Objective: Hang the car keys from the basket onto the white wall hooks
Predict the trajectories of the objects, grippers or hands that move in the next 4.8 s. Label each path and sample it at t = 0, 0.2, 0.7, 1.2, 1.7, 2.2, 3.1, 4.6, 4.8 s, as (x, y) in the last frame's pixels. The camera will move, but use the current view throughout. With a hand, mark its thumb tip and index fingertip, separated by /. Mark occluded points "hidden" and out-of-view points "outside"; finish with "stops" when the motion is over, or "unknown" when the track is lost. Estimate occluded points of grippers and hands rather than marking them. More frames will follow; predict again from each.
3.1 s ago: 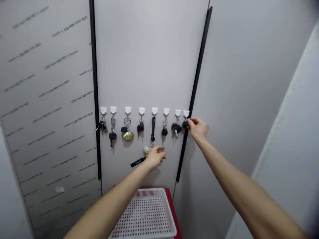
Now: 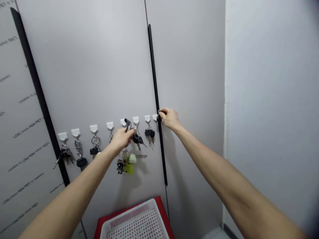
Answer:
black and silver key bunch: (64, 155) (64, 155) (64, 155) (64, 155) (64, 155) (64, 155) (64, 155) (56, 145) (51, 145)
car key with metal carabiner: (80, 157) (80, 157) (80, 157) (80, 157) (80, 157) hidden hidden (73, 146) (96, 159)
keys with gold oval charm: (96, 147) (96, 147) (96, 147) (96, 147) (96, 147) (95, 148) (98, 156) hidden hidden
black car key bunch: (111, 137) (111, 137) (111, 137) (111, 137) (111, 137) (111, 129) (115, 194) hidden hidden
lanyard keys with green tag and bow: (127, 159) (130, 191) (141, 226) (133, 219) (112, 233) stops
small black key on ring: (137, 138) (134, 172) (146, 230) outside hidden hidden hidden hidden hidden
round-headed black key bunch: (150, 134) (150, 134) (148, 128) hidden hidden hidden hidden hidden hidden
black car key bunch: (159, 118) (154, 127) (152, 142) (145, 179) outside hidden hidden hidden hidden
left hand: (136, 130)/(131, 135) (135, 160)/(134, 166) (144, 224)/(142, 223) outside/(138, 237) (98, 185)/(97, 174) (87, 137)/(88, 132) (85, 149)/(90, 138) (38, 147)/(43, 148) (42, 139)/(42, 143)
right hand: (160, 113)/(157, 112) (155, 122)/(151, 122) (154, 129)/(152, 132) unknown

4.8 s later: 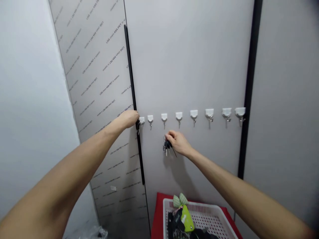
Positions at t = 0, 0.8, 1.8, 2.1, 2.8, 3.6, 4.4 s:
black and silver key bunch: (138, 125) (142, 123) (165, 152) (189, 213) hidden hidden hidden
car key with metal carabiner: (167, 145) (204, 216) (206, 222) (210, 223) hidden hidden hidden
left hand: (136, 120)/(137, 123) (138, 119)/(137, 120) (162, 146)/(163, 146) (187, 207)/(191, 209) (188, 141)/(195, 161) (203, 229)/(204, 232) (203, 231)/(205, 233)
right hand: (166, 135)/(167, 141) (198, 199)/(204, 209) (203, 208)/(207, 218) (208, 211)/(210, 221) (216, 145)/(215, 166) (219, 221)/(221, 222) (214, 224)/(207, 216)

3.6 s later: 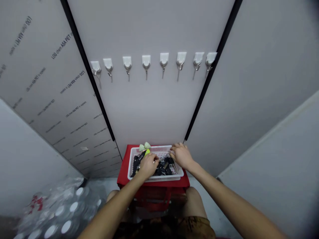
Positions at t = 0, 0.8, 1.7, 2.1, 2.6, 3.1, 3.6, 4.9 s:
car key with metal carabiner: hidden hidden hidden (177, 132) (211, 76) (202, 92) stops
round-headed black key bunch: hidden hidden hidden hidden hidden hidden (160, 166) (159, 155)
left hand: (158, 160)/(158, 161) (157, 161)/(159, 162) (157, 162)/(160, 164) (180, 138)/(181, 134) (213, 85)/(209, 87) (185, 117)/(184, 114) (156, 163)/(159, 161) (158, 149)/(159, 151)
right hand: (169, 153)/(171, 154) (166, 156)/(163, 152) (170, 161)/(166, 160) (180, 127)/(178, 127) (217, 69)/(217, 67) (211, 91)/(210, 87) (165, 170)/(159, 164) (164, 157)/(159, 153)

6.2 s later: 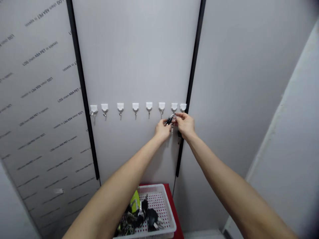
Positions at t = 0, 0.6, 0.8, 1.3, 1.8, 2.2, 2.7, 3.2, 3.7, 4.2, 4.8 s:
black car key bunch: (152, 218) (152, 218) (152, 218) (149, 212) (149, 201) (154, 196) (151, 183) (164, 128) (161, 122) stops
left hand: (171, 126)/(169, 120) (138, 206)/(142, 200) (139, 211)/(144, 208) (142, 215)/(146, 205) (147, 201)/(150, 198) (148, 190)/(150, 189) (151, 175)/(153, 179) (158, 129)/(161, 125) (154, 129)/(158, 124) (139, 205)/(145, 200) (140, 210)/(145, 208)
right hand: (176, 117)/(175, 115) (153, 215)/(147, 211) (152, 220)/(145, 213) (150, 204)/(149, 204) (151, 194)/(151, 194) (154, 191)/(152, 190) (155, 182)/(152, 180) (166, 122)/(165, 122) (166, 118)/(163, 115) (154, 218)/(151, 214) (150, 226)/(147, 221)

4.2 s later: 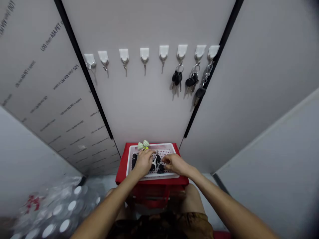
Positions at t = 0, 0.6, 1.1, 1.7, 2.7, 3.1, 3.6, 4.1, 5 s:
black car key bunch: hidden hidden hidden (155, 159) (155, 159) (156, 159) (155, 155) (144, 156) (147, 123)
small black key on ring: (161, 169) (160, 166) (159, 146) (160, 96) (161, 75) stops
left hand: (152, 157)/(157, 154) (153, 160)/(157, 159) (158, 146)/(162, 144) (161, 100)/(164, 98) (150, 149)/(153, 146) (150, 157)/(153, 156) (154, 160)/(155, 157) (144, 150)/(145, 151) (143, 113)/(144, 110)
right hand: (166, 165)/(162, 163) (161, 170)/(159, 167) (160, 142)/(161, 144) (163, 90)/(164, 89) (161, 154)/(155, 151) (159, 163)/(155, 158) (158, 157)/(161, 155) (149, 155)/(146, 150) (145, 112)/(147, 111)

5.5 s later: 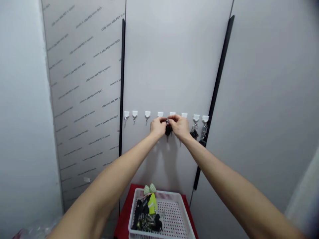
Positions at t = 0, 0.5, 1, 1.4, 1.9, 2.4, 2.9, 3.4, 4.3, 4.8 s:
black car key bunch: (168, 129) (159, 131) stops
lanyard keys with green tag and bow: (149, 202) (149, 202) (149, 202) (148, 200) (154, 198) (154, 199) (155, 190) (150, 161) (145, 148) (145, 148)
left hand: (164, 123)/(167, 120) (156, 132)/(156, 127) (140, 203)/(143, 197) (141, 201)/(143, 192) (144, 203)/(146, 199) (154, 188)/(155, 189) (154, 172)/(155, 168) (149, 130)/(149, 134) (142, 167)/(144, 163) (146, 215)/(147, 213)
right hand: (169, 120)/(167, 119) (163, 127)/(160, 125) (153, 203)/(149, 197) (153, 201)/(149, 197) (159, 194)/(161, 194) (155, 193)/(148, 184) (153, 170)/(149, 170) (149, 142)/(150, 135) (151, 182)/(147, 180) (155, 217)/(150, 211)

